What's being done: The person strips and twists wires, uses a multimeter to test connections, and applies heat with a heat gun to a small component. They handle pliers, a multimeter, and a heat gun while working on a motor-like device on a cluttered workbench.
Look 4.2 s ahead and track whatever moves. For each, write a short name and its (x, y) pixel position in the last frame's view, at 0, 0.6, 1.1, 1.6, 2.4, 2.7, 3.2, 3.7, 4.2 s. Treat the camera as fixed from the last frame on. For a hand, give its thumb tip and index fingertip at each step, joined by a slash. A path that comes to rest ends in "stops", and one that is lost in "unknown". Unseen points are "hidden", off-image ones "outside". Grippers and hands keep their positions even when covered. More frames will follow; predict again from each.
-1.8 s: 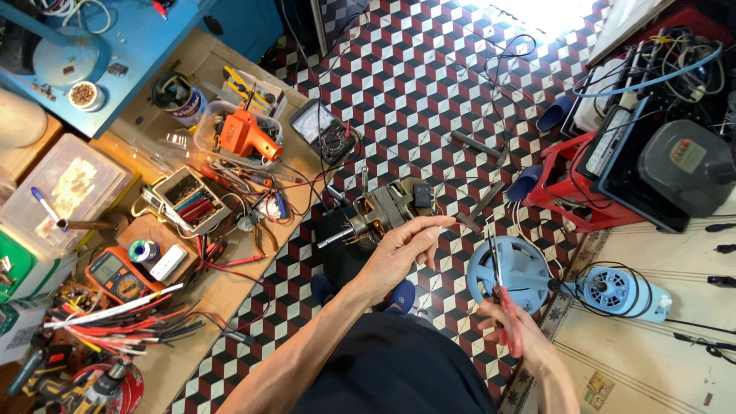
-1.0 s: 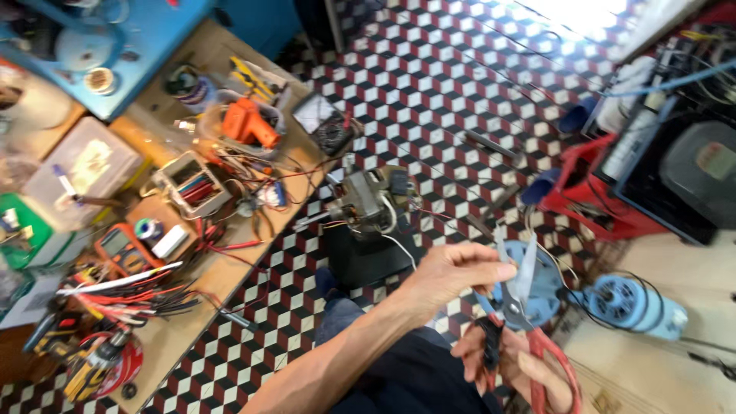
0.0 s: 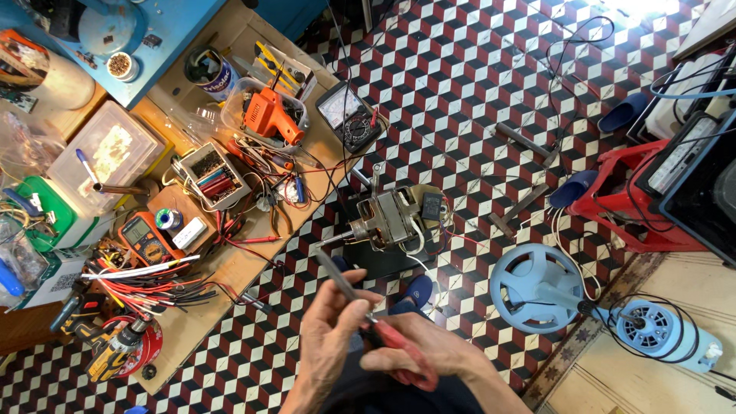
red-handled scissors: (374, 324) (315, 294) (207, 176) hidden hidden hidden (190, 160) stops
left hand: (363, 302)/(360, 275) (285, 260)/(306, 260) (192, 157)/(209, 157) (231, 137)/(236, 130) (261, 222)/(279, 266) (338, 312)/(359, 332) (218, 270)/(239, 275) (185, 279)/(200, 285) (140, 307)/(150, 314)
right hand: (370, 360)/(384, 358) (306, 320)/(337, 325) (290, 276)/(288, 277) (284, 272)/(289, 273) (374, 288)/(367, 296) (64, 228)/(57, 235) (11, 202)/(15, 208) (124, 250)/(136, 247) (124, 264)/(151, 256)

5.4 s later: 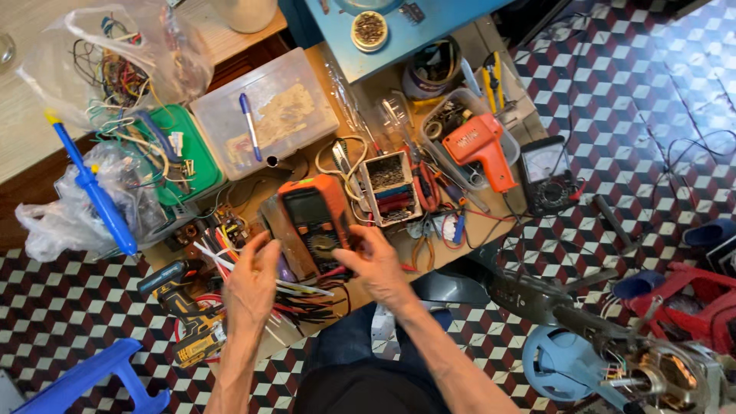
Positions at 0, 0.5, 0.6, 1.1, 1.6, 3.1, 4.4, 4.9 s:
orange digital multimeter: (319, 228) (497, 222) (516, 228) (578, 246) (566, 225) (282, 165) (469, 204) (473, 192)
red test probe with lead: hidden hidden hidden hidden hidden (526, 320) (536, 384) (557, 387)
black test probe with lead: hidden hidden hidden hidden hidden hidden (540, 392) (561, 394)
left hand: (278, 246)/(268, 233) (502, 264)/(504, 238) (522, 275)/(522, 246) (565, 312)/(560, 269) (570, 292)/(563, 254) (306, 218)/(327, 209) (470, 229)/(463, 213) (460, 232)/(447, 225)
right hand: (338, 253)/(346, 232) (587, 292)/(575, 266) (588, 310)/(594, 291) (599, 307)/(619, 313) (595, 285)/(609, 296) (544, 315)/(496, 302) (520, 383)/(517, 354) (540, 387)/(538, 370)

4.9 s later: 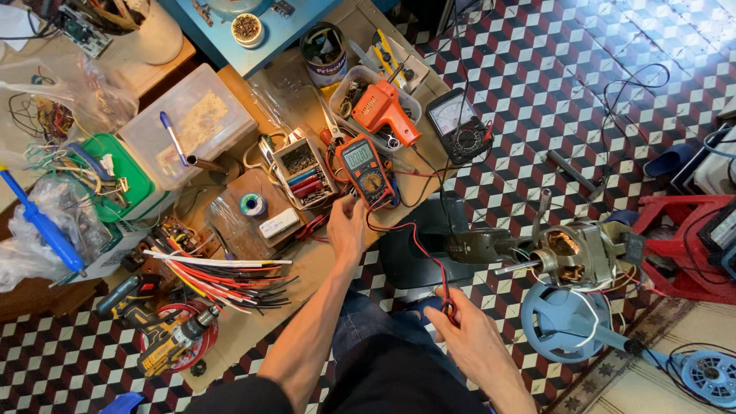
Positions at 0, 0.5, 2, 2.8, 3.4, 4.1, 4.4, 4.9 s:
red test probe with lead: (449, 308) (489, 315) (594, 319) (581, 333) (611, 364) (606, 336) (613, 342) (603, 340)
black test probe with lead: (452, 313) (494, 319) (680, 294) (670, 313) (663, 309) (677, 313) (676, 315) (660, 308)
white motor wire: (592, 320) (592, 320) (592, 320) (608, 287) (618, 293) (614, 289) (618, 306) (613, 301)
left hand: (360, 203)/(351, 201) (479, 302)/(494, 302) (603, 329)/(616, 319) (588, 321)/(586, 296) (616, 326)/(612, 309) (612, 313)/(604, 303) (614, 311)/(613, 307) (599, 307)/(599, 305)
right hand: (429, 310)/(434, 300) (522, 344)/(494, 345) (654, 290)/(649, 275) (632, 311)/(629, 315) (633, 306)/(622, 299) (660, 304)/(625, 298) (712, 295)/(666, 270) (678, 294)/(655, 272)

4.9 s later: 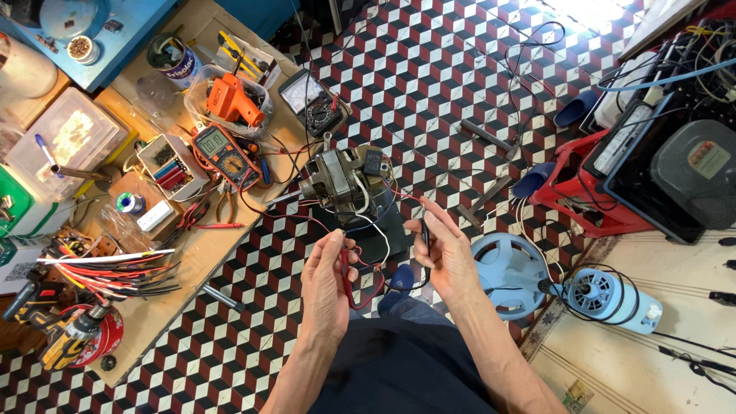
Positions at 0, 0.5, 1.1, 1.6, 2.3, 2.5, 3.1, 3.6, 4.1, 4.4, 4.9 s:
red test probe with lead: (344, 267) (320, 256) (322, 259) (326, 263) (351, 269) stops
black test probe with lead: (425, 235) (421, 235) (436, 231) (438, 226) (455, 227) stops
white motor wire: (381, 235) (384, 238) (376, 239) (374, 239) (366, 244) stops
thin red motor wire: (407, 197) (404, 199) (411, 191) (409, 190) (421, 199) stops
left hand: (333, 236)/(341, 236) (303, 229)/(313, 234) (306, 235)/(315, 239) (311, 237)/(321, 238) (348, 238)/(356, 236) stops
right hand: (431, 217)/(423, 202) (427, 217)/(422, 201) (439, 207)/(432, 192) (440, 205)/(431, 190) (451, 205)/(444, 191) stops

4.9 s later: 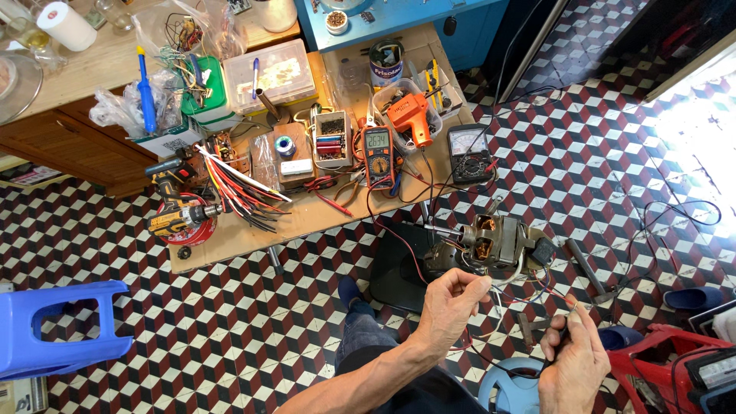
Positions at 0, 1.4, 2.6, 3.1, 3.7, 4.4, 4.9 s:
red test probe with lead: (468, 310) (467, 318) (466, 309) (471, 315) (448, 347) (234, 105) (319, 178)
black test probe with lead: (562, 338) hidden (546, 336) (529, 335) (444, 335) (251, 96) (319, 189)
white motor wire: (498, 305) (496, 302) (490, 288) (498, 296) (488, 304) stops
thin red motor wire: (553, 292) hidden (543, 281) (543, 282) (552, 291) (552, 291) hidden
left hand: (487, 282)/(486, 288) (485, 286)/(485, 292) (485, 285)/(484, 294) (484, 289)/(483, 304) (457, 301)/(476, 322) (229, 101)/(232, 88) (309, 185)/(315, 175)

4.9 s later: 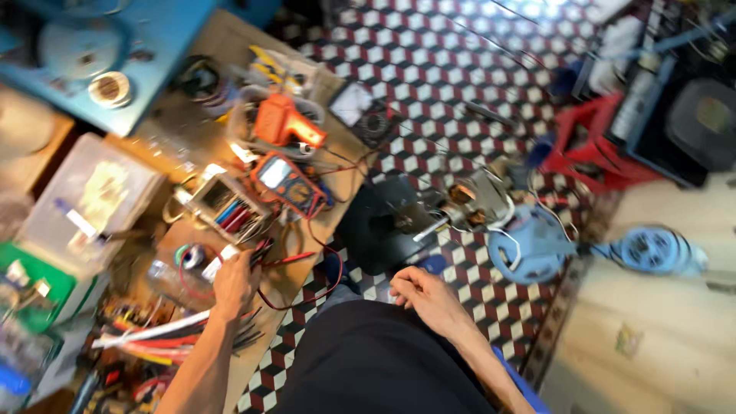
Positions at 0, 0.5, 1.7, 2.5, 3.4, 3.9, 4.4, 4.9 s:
red test probe with lead: (259, 250) (276, 256) (276, 256) hidden hidden hidden hidden hidden
white motor wire: (512, 244) (512, 244) (513, 213) hidden hidden hidden hidden hidden
blue desk lamp: (71, 44) (71, 44) (71, 44) (71, 44) (79, 2) outside outside outside
left hand: (258, 265)/(253, 251) (364, 266)/(360, 264) (526, 248)/(528, 242) (238, 221)/(248, 234) (94, 101)/(76, 91) (90, 98)/(73, 89) stops
right hand: (400, 283)/(395, 288) (561, 247)/(545, 251) (614, 242)/(591, 237) (388, 288)/(379, 295) outside outside outside outside

